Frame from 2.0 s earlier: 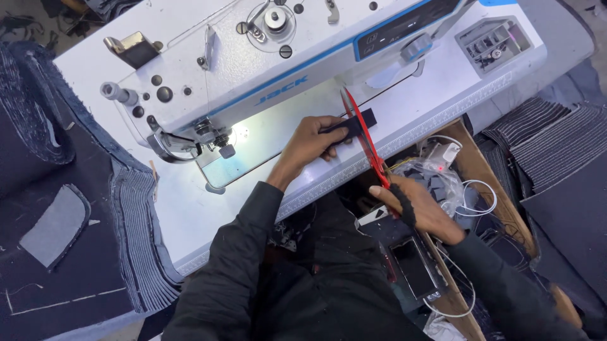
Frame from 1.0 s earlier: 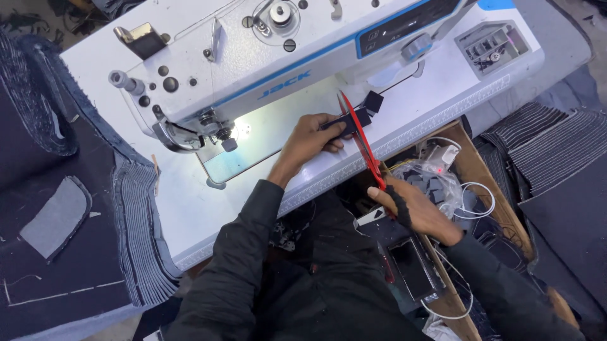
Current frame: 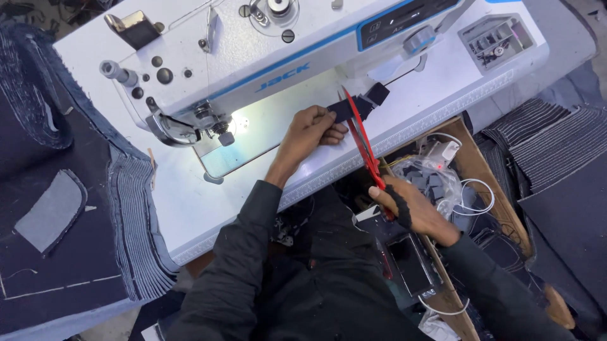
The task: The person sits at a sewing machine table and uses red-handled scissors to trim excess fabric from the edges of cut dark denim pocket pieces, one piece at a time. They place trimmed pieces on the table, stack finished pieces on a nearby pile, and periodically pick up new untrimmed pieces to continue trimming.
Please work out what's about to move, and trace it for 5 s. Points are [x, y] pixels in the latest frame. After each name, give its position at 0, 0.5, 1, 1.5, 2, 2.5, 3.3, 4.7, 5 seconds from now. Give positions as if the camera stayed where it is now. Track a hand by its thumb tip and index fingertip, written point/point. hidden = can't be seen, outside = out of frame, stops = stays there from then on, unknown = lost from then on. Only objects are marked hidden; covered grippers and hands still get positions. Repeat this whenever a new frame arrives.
red-handled scissors: [371, 163] [366, 158] [390, 169] [473, 66] [462, 67] stops
small dark denim strip pieces: [341, 111] [347, 113] [359, 111] [359, 111] [355, 117] [361, 123] hidden hidden hidden
left hand: [331, 113]/[336, 121] [338, 114]/[344, 122] [315, 226]/[314, 236] [250, 244]/[254, 236] [261, 246]/[266, 241] [269, 250]/[273, 245] [278, 249]/[279, 243] [72, 244]/[67, 235] [70, 243]/[69, 234]
right hand: [373, 188]/[385, 201] [361, 183]/[377, 199] [386, 207]/[400, 220] [448, 103]/[469, 93] [345, 130]/[346, 114] [353, 130]/[362, 111] [450, 192]/[461, 184] [285, 175]/[292, 176] [282, 176]/[287, 176]

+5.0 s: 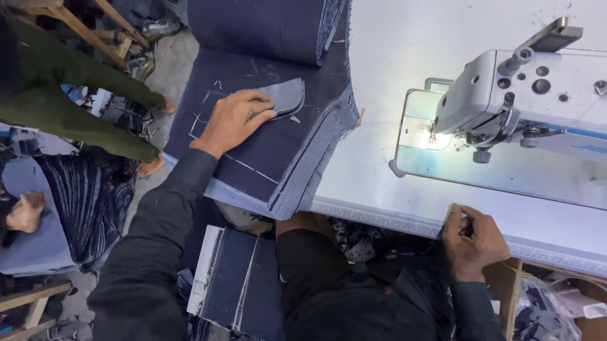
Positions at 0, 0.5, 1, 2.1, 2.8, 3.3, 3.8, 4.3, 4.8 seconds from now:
grey curved denim pocket piece: [273, 99] [273, 99] [273, 99] [269, 94] [408, 239] [395, 261] [404, 241] [396, 225] [386, 222]
left hand: [271, 113]/[272, 105] [271, 116]/[272, 107] [274, 119]/[270, 107] [266, 118]/[265, 107] [401, 253]/[392, 215] [394, 235]/[410, 232] [380, 195]/[431, 203] [365, 181]/[416, 185] [353, 179]/[403, 178]
right hand: [456, 205]/[462, 209] [456, 207]/[461, 209] [456, 208]/[461, 210] [453, 205]/[457, 207] [387, 243]/[404, 221] [394, 256]/[399, 236] [417, 252]/[410, 248] [412, 262]/[428, 244] [406, 255]/[415, 244]

